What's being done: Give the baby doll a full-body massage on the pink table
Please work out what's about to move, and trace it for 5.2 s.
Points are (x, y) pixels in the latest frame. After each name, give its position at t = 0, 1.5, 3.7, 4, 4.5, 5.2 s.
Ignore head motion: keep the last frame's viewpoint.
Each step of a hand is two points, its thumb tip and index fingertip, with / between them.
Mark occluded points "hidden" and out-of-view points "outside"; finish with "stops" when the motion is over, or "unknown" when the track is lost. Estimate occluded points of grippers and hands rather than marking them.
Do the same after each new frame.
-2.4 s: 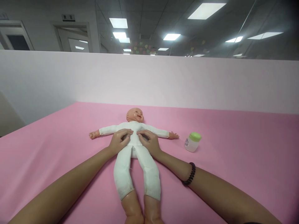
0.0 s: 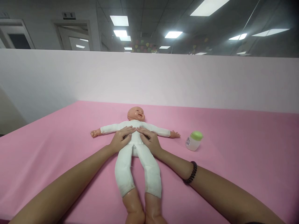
left hand: (131, 135)/(137, 130) (132, 134)/(136, 126) (109, 121)/(107, 121) (125, 129)/(126, 122) (120, 124)/(118, 119) (124, 129)/(125, 123)
right hand: (140, 134)/(135, 129) (139, 132)/(136, 125) (166, 119)/(166, 118) (150, 129)/(150, 121) (154, 124)/(157, 116) (150, 131)/(151, 123)

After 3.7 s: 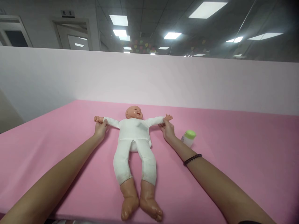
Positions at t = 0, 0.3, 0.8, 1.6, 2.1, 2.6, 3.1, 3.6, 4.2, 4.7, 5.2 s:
left hand: (107, 119)/(105, 119) (123, 128)/(124, 121) (118, 123)/(116, 117) (122, 128)/(123, 122) (115, 122)/(111, 119) (113, 121)/(111, 118) (125, 127)/(125, 121) (107, 123)/(108, 121) (125, 133)/(130, 125) unknown
right hand: (163, 118)/(163, 117) (147, 128)/(147, 120) (151, 122)/(154, 115) (147, 129)/(148, 121) (156, 120)/(160, 117) (156, 121)/(160, 118) (147, 128)/(147, 120) (160, 120)/(162, 120) (146, 132)/(142, 127) (160, 119)/(164, 117) (159, 120)/(163, 117)

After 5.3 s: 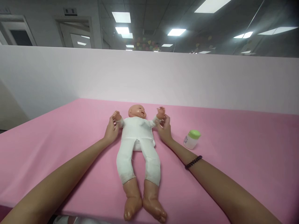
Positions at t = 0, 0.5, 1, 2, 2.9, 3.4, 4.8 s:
left hand: (119, 122)/(117, 116) (124, 125)/(125, 119) (110, 119)/(108, 118) (110, 119)/(108, 118) (125, 128)/(129, 121) (108, 119)/(108, 119) (110, 121)/(108, 119)
right hand: (156, 122)/(160, 115) (152, 126)/(151, 118) (162, 119)/(166, 119) (163, 119)/(166, 118) (150, 128)/(146, 122) (166, 120)/(168, 119) (166, 121)/(167, 119)

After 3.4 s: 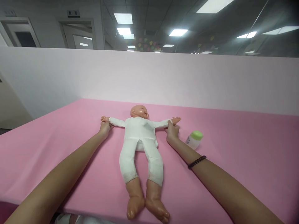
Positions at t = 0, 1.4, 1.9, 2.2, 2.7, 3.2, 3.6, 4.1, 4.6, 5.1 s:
right hand: (168, 120)/(170, 120) (167, 121)/(168, 120) (167, 121)/(168, 119) (167, 121)/(168, 119) (166, 121)/(167, 121) (173, 118)/(174, 119) (174, 122)/(174, 122) stops

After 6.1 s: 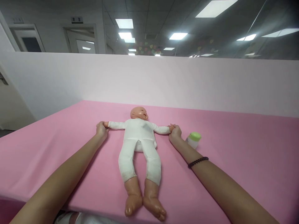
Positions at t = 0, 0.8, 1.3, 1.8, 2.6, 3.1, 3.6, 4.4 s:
left hand: (105, 124)/(104, 122) (105, 124)/(105, 123) (105, 124)/(105, 123) (105, 122)/(103, 123) (112, 116)/(108, 115) (122, 121)/(121, 122) (119, 117)/(118, 116) (118, 124)/(121, 119)
right hand: (172, 126)/(173, 125) (172, 126)/(172, 124) (172, 125)/(172, 124) (172, 125)/(172, 124) (160, 118)/(163, 115) (157, 121)/(155, 122) unknown

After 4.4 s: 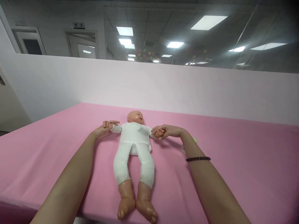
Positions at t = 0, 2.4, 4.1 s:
left hand: (115, 127)/(118, 123) (113, 146)/(109, 146) unknown
right hand: (161, 139)/(154, 134) (156, 146)/(158, 147) (157, 142)/(161, 145)

